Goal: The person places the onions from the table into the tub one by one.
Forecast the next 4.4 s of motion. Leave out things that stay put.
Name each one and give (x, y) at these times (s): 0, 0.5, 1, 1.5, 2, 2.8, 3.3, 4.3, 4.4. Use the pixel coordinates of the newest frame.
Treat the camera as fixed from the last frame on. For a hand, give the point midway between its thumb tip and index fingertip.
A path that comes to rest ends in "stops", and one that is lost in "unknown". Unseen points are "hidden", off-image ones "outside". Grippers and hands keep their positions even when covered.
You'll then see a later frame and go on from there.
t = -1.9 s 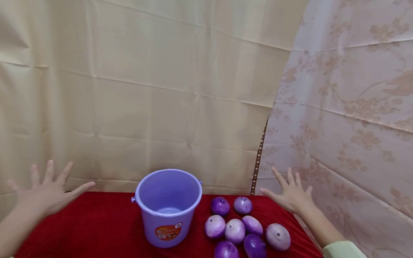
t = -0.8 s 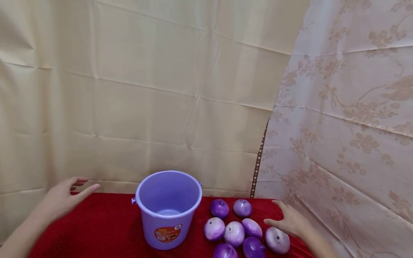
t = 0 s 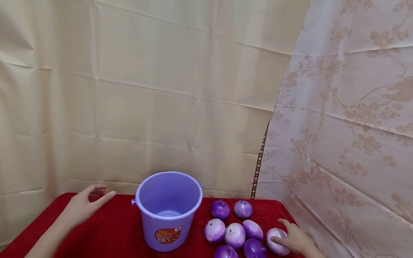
purple and white onion: (278, 242) (277, 241) (277, 240) (276, 239) (276, 231) (269, 219) (265, 215) (256, 206) (255, 204)
left hand: (111, 190) (127, 192) (138, 192) stops
right hand: (275, 229) (275, 235) (274, 236) (274, 236) (275, 228) (268, 217) (264, 211) (254, 202) (254, 200)

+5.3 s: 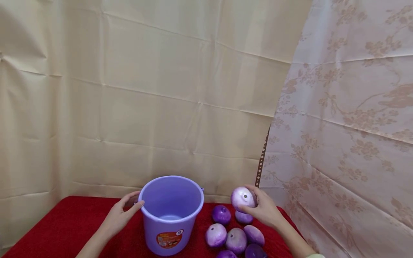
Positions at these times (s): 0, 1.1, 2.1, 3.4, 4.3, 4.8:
purple and white onion: (243, 199) (230, 194) (218, 191) (198, 190) (185, 190) (178, 191)
right hand: (242, 196) (230, 192) (217, 187) (197, 187) (184, 188) (178, 188)

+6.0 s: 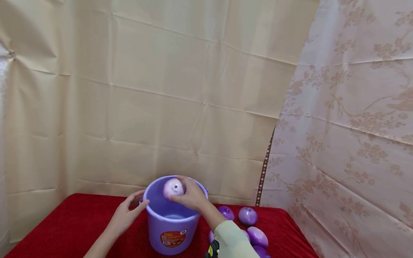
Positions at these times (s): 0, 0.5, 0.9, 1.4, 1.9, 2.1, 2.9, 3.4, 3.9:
purple and white onion: (174, 190) (169, 192) (169, 196) (168, 198) (164, 216) stops
right hand: (173, 187) (169, 190) (168, 193) (168, 197) (168, 197) (168, 196) (179, 189) (189, 185) (202, 183)

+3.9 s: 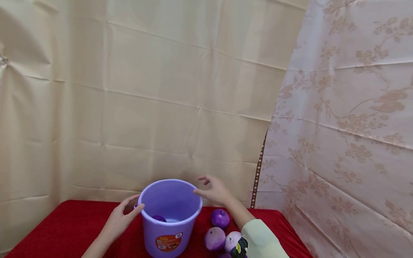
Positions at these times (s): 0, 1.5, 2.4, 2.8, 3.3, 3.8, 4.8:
right hand: (196, 186) (229, 199) (244, 217) (248, 221) (254, 228) (256, 232) (254, 235)

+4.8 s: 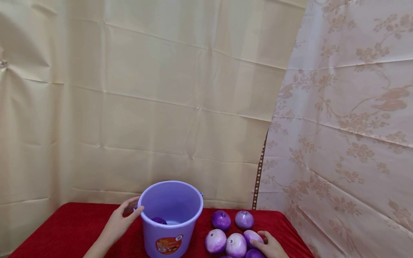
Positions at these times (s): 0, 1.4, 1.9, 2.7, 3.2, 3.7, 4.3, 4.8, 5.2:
purple and white onion: (254, 240) (259, 229) (259, 222) (256, 214) (252, 211) (248, 208) (241, 204) (238, 201) (234, 199)
right hand: (255, 237) (261, 225) (260, 219) (257, 211) (253, 208) (249, 205) (242, 201) (239, 198) (235, 195)

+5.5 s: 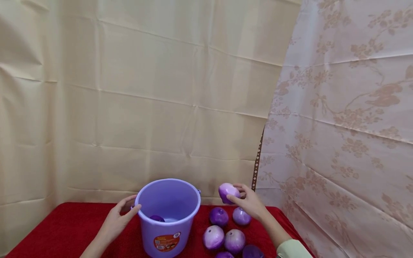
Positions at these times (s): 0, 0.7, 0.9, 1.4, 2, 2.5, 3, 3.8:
purple and white onion: (229, 193) (220, 189) (216, 188) (205, 187) (195, 191) (189, 190) (182, 190) (172, 192)
right hand: (231, 191) (222, 187) (219, 186) (208, 185) (198, 187) (191, 187) (185, 187) (174, 190)

